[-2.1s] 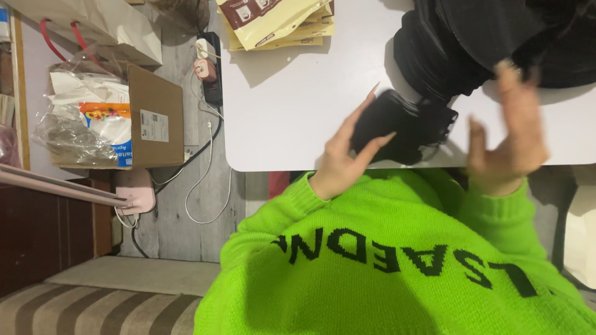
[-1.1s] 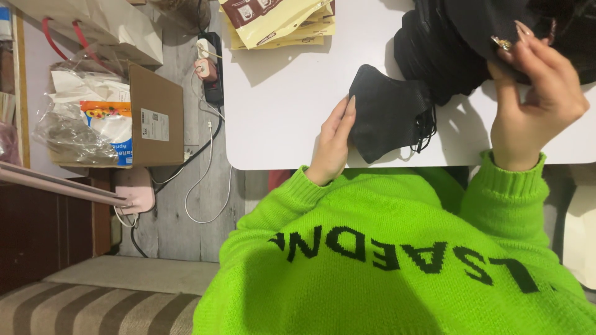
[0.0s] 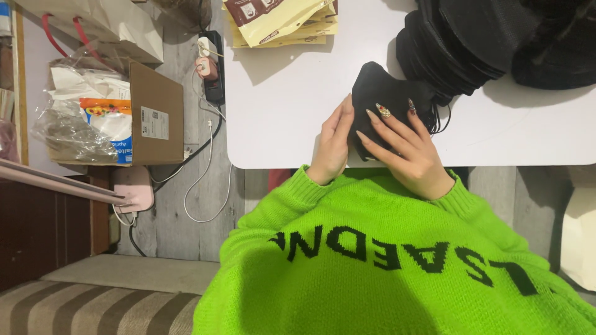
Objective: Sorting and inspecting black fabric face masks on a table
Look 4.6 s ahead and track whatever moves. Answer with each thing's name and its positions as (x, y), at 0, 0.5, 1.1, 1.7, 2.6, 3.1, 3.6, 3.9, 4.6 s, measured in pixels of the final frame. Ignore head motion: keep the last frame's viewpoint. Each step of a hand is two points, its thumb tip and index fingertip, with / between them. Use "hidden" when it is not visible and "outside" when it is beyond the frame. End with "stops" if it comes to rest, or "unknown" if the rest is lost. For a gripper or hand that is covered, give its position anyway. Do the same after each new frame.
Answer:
small stack of black face masks: (389, 114) (390, 113) (398, 126) (400, 125) (402, 127) (385, 113) stops
black fabric face mask: (489, 25) (489, 25) (489, 25) (489, 25) (489, 25) (489, 25) (484, 23) (482, 24) (525, 62)
left hand: (343, 109)/(352, 92) (358, 107)/(364, 84) (385, 145)/(388, 117) (383, 138)/(387, 114) (387, 138)/(389, 117) (363, 110)/(364, 91) (365, 109)/(367, 91) (364, 108)/(367, 92) (352, 109)/(355, 91)
right hand: (373, 150)/(359, 139) (359, 161)/(360, 139) (384, 170)/(425, 106) (399, 143)/(429, 107) (412, 130)/(453, 101) (473, 66)/(492, 36) (476, 62)/(499, 41) (496, 56)/(509, 46) (504, 96)/(507, 109)

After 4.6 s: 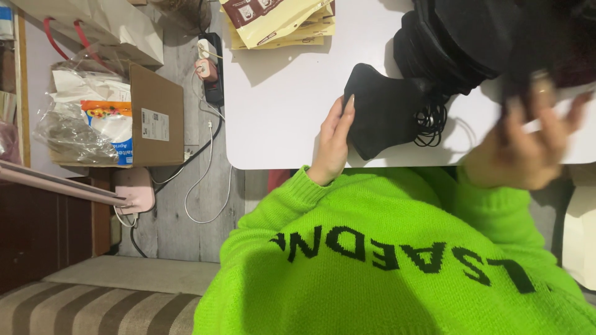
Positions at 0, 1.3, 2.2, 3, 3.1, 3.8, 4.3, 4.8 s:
black fabric face mask: (521, 61) (391, 105) (388, 111) (389, 115) (391, 115) (393, 114) (389, 114) (388, 114)
black fabric face mask: (477, 26) (477, 26) (477, 26) (477, 26) (477, 26) (481, 18) (478, 17) (551, 48)
left hand: (351, 109)/(354, 91) (337, 111)/(348, 94) (357, 106)/(366, 89) (362, 108)/(371, 93) (364, 108)/(372, 92) (364, 107)/(374, 92) (362, 109)/(371, 94) (360, 108)/(372, 98)
right hand: (501, 94)/(505, 108) (379, 144)/(357, 135) (372, 166)/(369, 144) (488, 59)/(504, 35) (487, 59)/(503, 39) (499, 54)/(504, 46) (502, 52)/(520, 40) (540, 78)/(540, 82)

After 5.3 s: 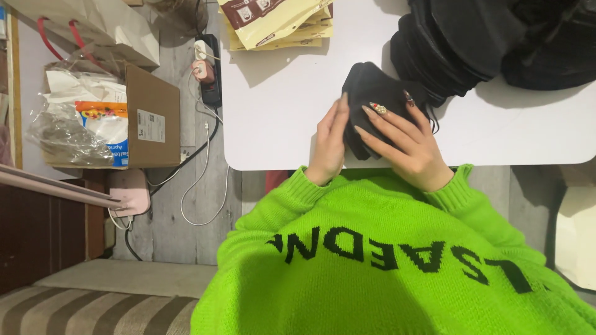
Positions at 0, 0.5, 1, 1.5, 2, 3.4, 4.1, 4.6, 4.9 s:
black fabric face mask: (391, 106) (384, 106) (382, 108) (384, 108) (383, 110) stops
black fabric face mask: (473, 30) (473, 30) (473, 30) (473, 30) (473, 30) (474, 23) (479, 17) (507, 12) (538, 29)
left hand: (335, 107)/(345, 95) (334, 111)/(346, 93) (338, 110)/(350, 91) (337, 111)/(347, 93) (355, 107)/(361, 88) (356, 109)/(367, 95) (356, 110)/(364, 94) stops
right hand: (377, 148)/(356, 134) (370, 148)/(354, 131) (354, 163)/(350, 133) (355, 159)/(351, 132) (354, 165)/(357, 135) (466, 63)/(480, 49) (497, 51)/(500, 48) (503, 49)/(511, 44) (545, 69)/(551, 64)

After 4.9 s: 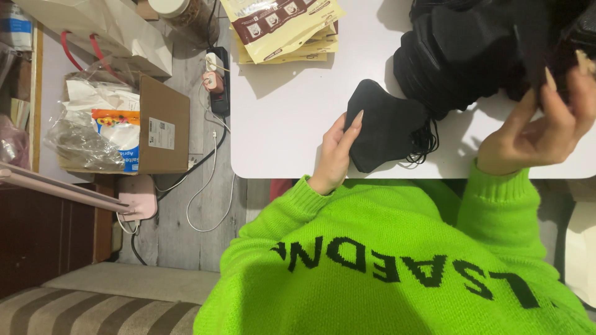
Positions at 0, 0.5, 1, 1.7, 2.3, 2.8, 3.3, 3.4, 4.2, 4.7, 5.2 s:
black fabric face mask: (384, 125) (383, 124) (372, 126) hidden hidden hidden hidden hidden hidden hidden hidden
black fabric face mask: (533, 48) (515, 94) (414, 117) (388, 121) (386, 120) (388, 121) (388, 121) (388, 121) (384, 124) stops
left hand: (359, 122)/(365, 106) (359, 121)/(366, 106) (351, 123)/(361, 109) (335, 122)/(347, 107) (341, 120)/(351, 104) (341, 120)/(351, 105) (341, 120)/(352, 104) (349, 120)/(356, 103) (359, 119)/(367, 108) stops
right hand: (542, 85)/(547, 81) (480, 107)/(478, 117) (403, 160)/(387, 151) (382, 158)/(364, 153) (372, 164)/(359, 151) (371, 163)/(358, 152) (361, 169)/(356, 150) (363, 171)/(358, 152) (457, 79)/(463, 62) (462, 77)/(464, 68) (475, 73)/(479, 63)

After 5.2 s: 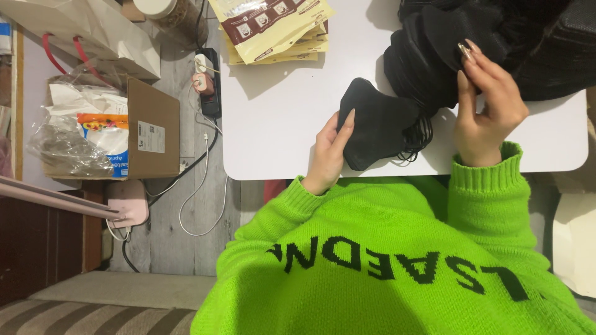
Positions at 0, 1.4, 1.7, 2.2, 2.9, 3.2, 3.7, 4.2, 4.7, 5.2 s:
black fabric face mask: (463, 37) (497, 43) (460, 90) (391, 118) (382, 117) (381, 117) (380, 120) stops
left hand: (351, 121)/(357, 105) (352, 119)/(357, 104) (344, 120)/(353, 105) (328, 119)/(341, 104) (336, 122)/(344, 106) (338, 120)/(347, 101) (344, 119)/(352, 101) (349, 122)/(353, 105) stops
right hand: (463, 69)/(467, 59) (503, 77)/(514, 76) (429, 136)/(419, 140) (378, 158)/(355, 146) (378, 157)/(355, 137) (372, 160)/(352, 137) (382, 169)/(375, 148) (429, 86)/(436, 71) (459, 72)/(462, 61) (465, 69)/(467, 61)

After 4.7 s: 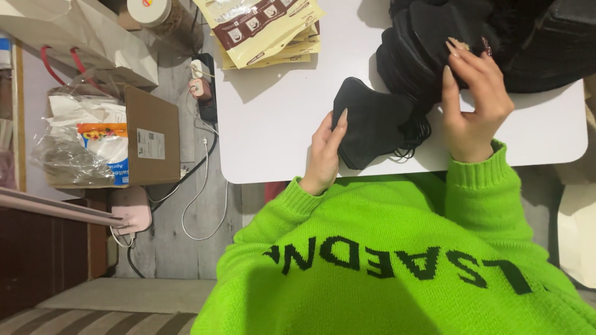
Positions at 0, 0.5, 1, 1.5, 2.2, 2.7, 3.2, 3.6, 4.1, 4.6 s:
black fabric face mask: (449, 35) (450, 35) (464, 30) (465, 31) (505, 81) (384, 110) (375, 116) (375, 118) (373, 119) (372, 123)
left hand: (343, 122)/(347, 105) (344, 122)/(346, 105) (343, 121)/(347, 105) (343, 121)/(345, 105) (342, 121)/(346, 103) (324, 122)/(332, 105) (327, 121)/(335, 105) (327, 122)/(337, 106) (347, 120)/(351, 99) (349, 119)/(357, 113)
right hand: (450, 69)/(452, 58) (455, 67)/(457, 58) (470, 59)/(471, 46) (472, 59)/(471, 49) (478, 112)/(472, 116) (376, 152)/(355, 139) (375, 151)/(354, 139) (371, 157)/(349, 143) (359, 183)/(348, 150) (461, 138)/(442, 115)

